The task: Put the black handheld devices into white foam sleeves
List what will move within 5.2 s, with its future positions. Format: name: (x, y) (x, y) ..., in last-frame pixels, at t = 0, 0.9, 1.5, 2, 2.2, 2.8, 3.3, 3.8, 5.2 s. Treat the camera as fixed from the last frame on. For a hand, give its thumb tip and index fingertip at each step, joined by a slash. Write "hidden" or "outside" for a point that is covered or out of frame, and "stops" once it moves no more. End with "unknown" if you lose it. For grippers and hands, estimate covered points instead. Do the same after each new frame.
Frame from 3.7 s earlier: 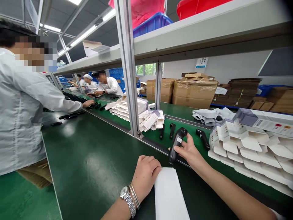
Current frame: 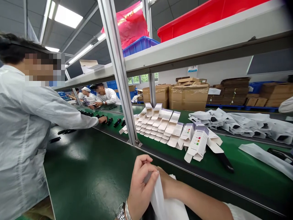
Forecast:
black handheld device: hidden (170, 142) (171, 150) hidden hidden hidden hidden hidden hidden
white foam sleeve: (158, 197) (177, 193) (172, 198) (151, 186) (168, 169) hidden hidden hidden hidden
white foam sleeve: hidden hidden hidden hidden hidden (126, 206) (120, 201) (128, 179) (126, 158)
left hand: (155, 171)/(158, 176) (160, 179)/(163, 187) (162, 180)/(163, 187) (143, 161)/(141, 162) unknown
right hand: (146, 190)/(145, 186) (177, 131)/(176, 125) (172, 136)/(170, 130) (146, 174)/(148, 177) (163, 149)/(161, 154) (236, 150)/(232, 145) (144, 170)/(138, 166) (138, 159)/(136, 161) unknown

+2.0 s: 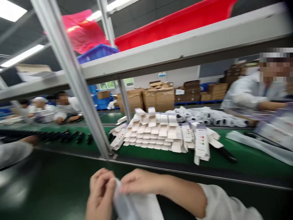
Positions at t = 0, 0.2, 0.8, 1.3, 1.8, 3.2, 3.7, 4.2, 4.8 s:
white foam sleeve: (126, 205) (142, 179) hidden hidden hidden hidden hidden hidden hidden
black handheld device: hidden hidden hidden hidden hidden (64, 147) (64, 147) (64, 147) (89, 144)
white foam sleeve: hidden hidden outside outside (76, 206) (87, 180) (88, 184) (86, 188) (83, 186)
right hand: (119, 194)/(122, 195) (134, 159)/(135, 164) (194, 142)/(192, 138) (122, 186)/(115, 184) (115, 176)/(113, 179) unknown

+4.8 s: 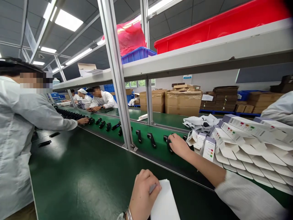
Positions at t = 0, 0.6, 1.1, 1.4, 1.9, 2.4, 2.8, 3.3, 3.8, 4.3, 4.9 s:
black handheld device: (164, 142) (179, 144) (167, 161) (165, 190) hidden hidden hidden hidden hidden hidden hidden
white foam sleeve: (163, 202) (161, 204) (167, 200) (168, 192) (202, 180) (235, 168) stops
black handheld device: (152, 140) (152, 140) (152, 140) (152, 140) (152, 140) (175, 146) (166, 155) (155, 178) hidden hidden hidden
white foam sleeve: hidden hidden hidden hidden (165, 209) (163, 209) (164, 211) (161, 210) (196, 160) (230, 166) (230, 166)
black handheld device: hidden hidden (144, 137) (144, 137) (144, 137) (144, 137) (144, 137) (144, 137) (144, 137) (165, 143) (155, 161)
left hand: (160, 184)/(161, 190) (159, 186)/(160, 189) (164, 184)/(162, 189) (153, 169)/(151, 173) (153, 186)/(151, 188) (152, 190)/(149, 192) (152, 180)/(156, 185) (157, 177)/(157, 183) (152, 183)/(147, 183) (150, 181)/(151, 190) (158, 181)/(159, 186)
right hand: (172, 145)/(169, 142) (177, 143)/(184, 133) (165, 168)/(167, 149) (157, 187)/(156, 194) (193, 140)/(190, 138) (178, 146)/(180, 139) (168, 155)/(176, 139) (159, 171)/(153, 169) (190, 137)/(190, 141) (166, 145)/(168, 139) (163, 161)/(170, 142)

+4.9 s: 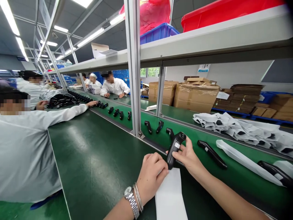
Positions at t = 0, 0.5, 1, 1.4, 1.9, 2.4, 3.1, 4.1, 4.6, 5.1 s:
black handheld device: (175, 150) (176, 151) (174, 156) (175, 153) (174, 155) (177, 155) (170, 180) hidden hidden hidden
white foam sleeve: (169, 196) (171, 198) (171, 199) (173, 201) (173, 202) (175, 205) (189, 197) outside stops
black handheld device: (160, 126) (160, 126) (160, 126) (160, 126) (160, 126) (160, 126) (160, 126) (214, 142) (181, 152) hidden
white foam sleeve: hidden hidden hidden hidden hidden hidden hidden (177, 198) (177, 202) (199, 191)
left hand: (166, 169)/(167, 173) (165, 168)/(168, 172) (168, 172)/(169, 176) (167, 171)/(169, 177) (169, 173)/(170, 179) (167, 167)/(168, 173) (161, 161)/(161, 166) (160, 164)/(159, 173) (169, 172)/(168, 174) (160, 159)/(160, 163)
right hand: (174, 151)/(182, 134) (176, 145)/(180, 138) (171, 152)/(176, 139) (173, 151)/(178, 139) (169, 156)/(171, 144) (173, 153)/(176, 142) (160, 170)/(159, 166) (214, 145)/(217, 139) (179, 153)/(187, 135) (182, 154)/(177, 159)

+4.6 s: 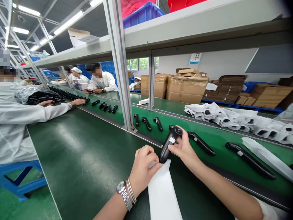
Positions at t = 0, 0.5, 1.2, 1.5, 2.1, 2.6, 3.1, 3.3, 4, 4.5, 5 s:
white foam sleeve: (163, 193) (182, 182) (263, 154) (263, 154) (263, 154) (263, 154) (263, 154) (263, 154) hidden hidden hidden
black handheld device: (172, 128) (172, 128) (189, 135) (172, 141) hidden hidden hidden hidden hidden hidden hidden
white foam sleeve: hidden (159, 192) (162, 190) (165, 193) (193, 154) (249, 151) stops
black handheld device: (146, 123) (146, 123) (146, 123) (146, 123) (146, 123) (174, 131) (166, 141) (159, 158) hidden hidden hidden
white foam sleeve: hidden hidden hidden hidden (162, 191) (160, 187) (162, 193) (162, 190) (235, 153) stops
black handheld device: hidden hidden (137, 119) (137, 119) (137, 119) (137, 119) (137, 119) (137, 119) (137, 119) (164, 130) (155, 153)
left hand: (159, 163)/(159, 166) (151, 152)/(151, 155) (152, 156)/(154, 163) (158, 160)/(159, 164) (150, 154)/(149, 157) (150, 159)/(149, 167) (158, 163)/(158, 164) (158, 159)/(158, 161) (150, 167)/(147, 169) (151, 158)/(153, 163) (158, 160)/(158, 163)
right hand: (169, 145)/(176, 127) (171, 145)/(167, 150) (188, 133)/(190, 125) (170, 139)/(178, 124) (183, 129)/(179, 131) (175, 134)/(175, 128) (165, 141)/(173, 125) (161, 147)/(157, 143) (183, 129)/(182, 127) (166, 132)/(169, 123) (158, 147)/(155, 139)

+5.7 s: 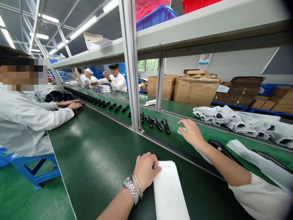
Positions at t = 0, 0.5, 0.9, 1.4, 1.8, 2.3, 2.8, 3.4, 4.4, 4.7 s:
black handheld device: (157, 124) (160, 124) (176, 131) (178, 142) hidden hidden hidden hidden hidden hidden
white foam sleeve: (169, 191) (169, 187) (169, 191) (170, 191) (167, 191) (196, 139) (248, 163) stops
black handheld device: (142, 117) (142, 117) (142, 117) (142, 117) (142, 117) (142, 117) (168, 123) (172, 146) hidden hidden
white foam sleeve: hidden hidden hidden hidden hidden (170, 190) (170, 188) (171, 191) (182, 194) (199, 152)
left hand: (158, 168)/(156, 168) (159, 158)/(160, 165) (165, 162)/(164, 165) (167, 163)/(166, 165) (162, 156)/(163, 160) (161, 168)/(154, 165) (159, 159)/(160, 166) (165, 162)/(166, 165) (158, 154)/(160, 159) (156, 155)/(152, 158)
right hand: (181, 127)/(178, 124) (163, 128)/(163, 122) (177, 136)/(183, 122) (171, 154)/(179, 130) (167, 158)/(158, 159) (188, 121)/(185, 122) (168, 128)/(168, 123) (167, 150)/(171, 133) (159, 164)/(160, 172) (187, 128)/(184, 132)

